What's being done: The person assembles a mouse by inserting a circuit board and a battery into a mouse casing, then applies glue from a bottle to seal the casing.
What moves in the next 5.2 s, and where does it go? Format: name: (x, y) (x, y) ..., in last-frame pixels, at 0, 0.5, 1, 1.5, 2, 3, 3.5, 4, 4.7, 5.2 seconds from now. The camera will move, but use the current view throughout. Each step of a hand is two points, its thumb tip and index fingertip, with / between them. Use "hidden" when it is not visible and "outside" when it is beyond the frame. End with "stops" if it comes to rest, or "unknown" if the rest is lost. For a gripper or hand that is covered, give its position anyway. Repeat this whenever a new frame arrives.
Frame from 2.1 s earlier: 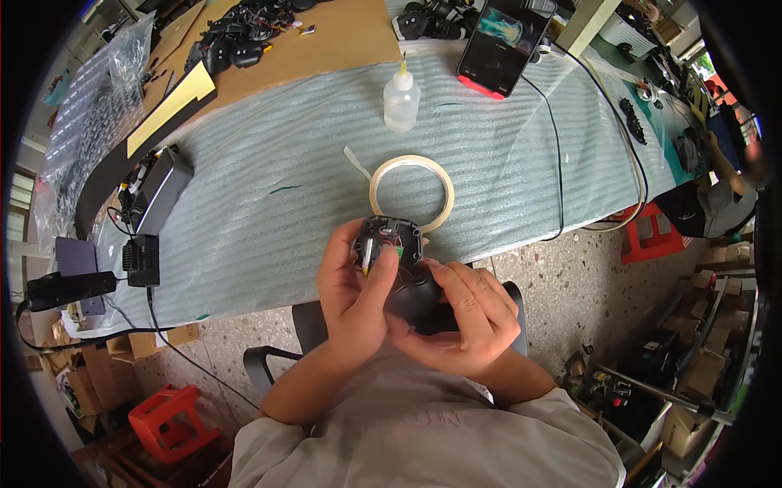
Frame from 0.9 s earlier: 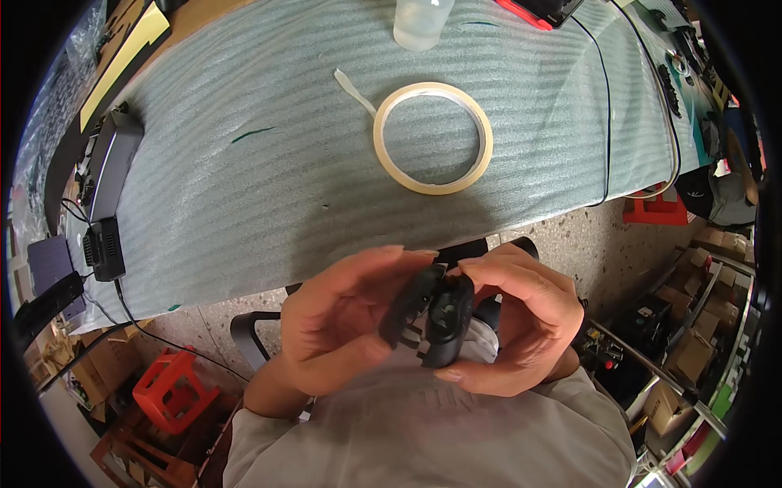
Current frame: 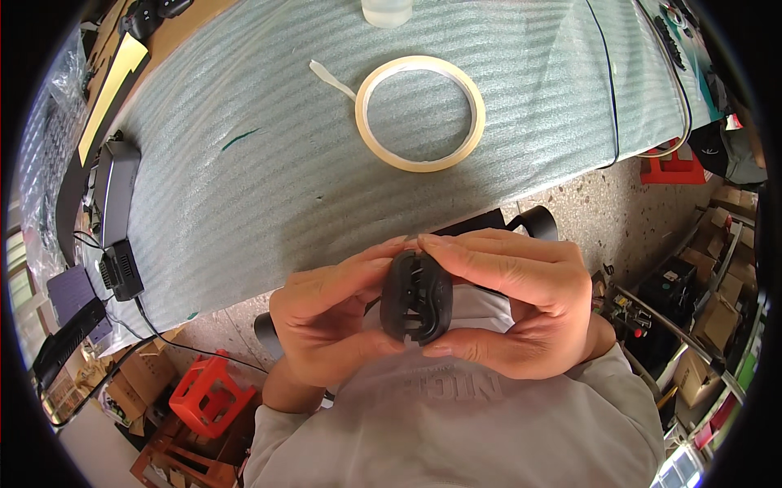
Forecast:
black plastic mouse casing: (417, 296) (411, 301) (399, 289) (394, 280) (391, 288) (393, 317) (398, 316) (401, 317) (401, 301) (400, 296)
left hand: (405, 350)/(393, 254) (401, 361)/(384, 273) (378, 352)/(363, 269) (380, 335)/(367, 264) (374, 335)/(357, 249) (377, 378)/(360, 298) (384, 378)/(369, 296) (390, 379)/(372, 297) (376, 344)/(372, 271) (373, 335)/(370, 264)
right hand: (438, 348)/(436, 239) (436, 345)/(431, 252) (425, 338)/(414, 235) (422, 317)/(411, 240) (413, 326)/(402, 242) (415, 357)/(405, 271) (422, 358)/(414, 271) (424, 357)/(410, 274) (421, 336)/(407, 266) (420, 331)/(406, 268)

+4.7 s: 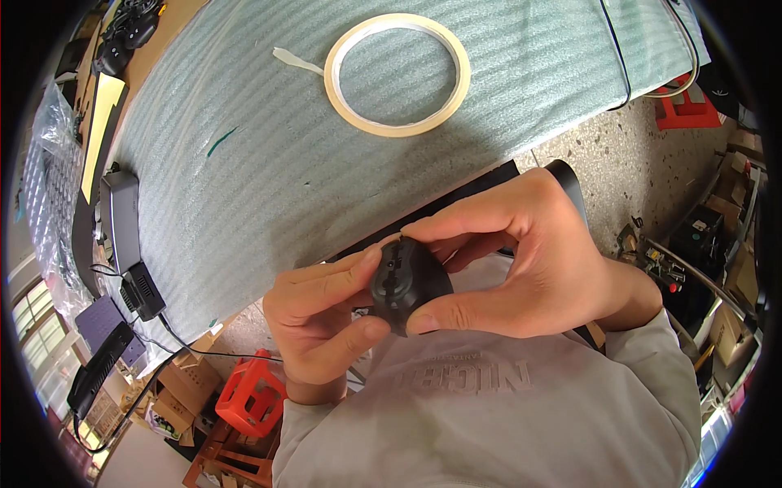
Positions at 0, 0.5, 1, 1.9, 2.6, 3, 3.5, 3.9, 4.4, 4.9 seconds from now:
black plastic mouse casing: (408, 283) (407, 277) (406, 290) (417, 355) (400, 293) (407, 297) (433, 338) (442, 328) (487, 309) (302, 341)
left hand: (388, 332)/(372, 254) (385, 322)/(369, 247) (400, 341)/(372, 267) (397, 359)/(389, 350) (413, 348)/(389, 286) (423, 297)/(388, 257) (449, 348)/(430, 295) (438, 321)/(419, 277) (460, 283)/(478, 276) (455, 337)/(371, 274)
right hand: (434, 319)/(409, 244) (432, 313)/(410, 246) (435, 327)/(402, 246) (442, 363)/(420, 320) (432, 334)/(395, 252) (428, 321)/(427, 256) (455, 381)/(408, 283) (400, 416)/(345, 291) (593, 466)/(411, 293) outside/(258, 272)

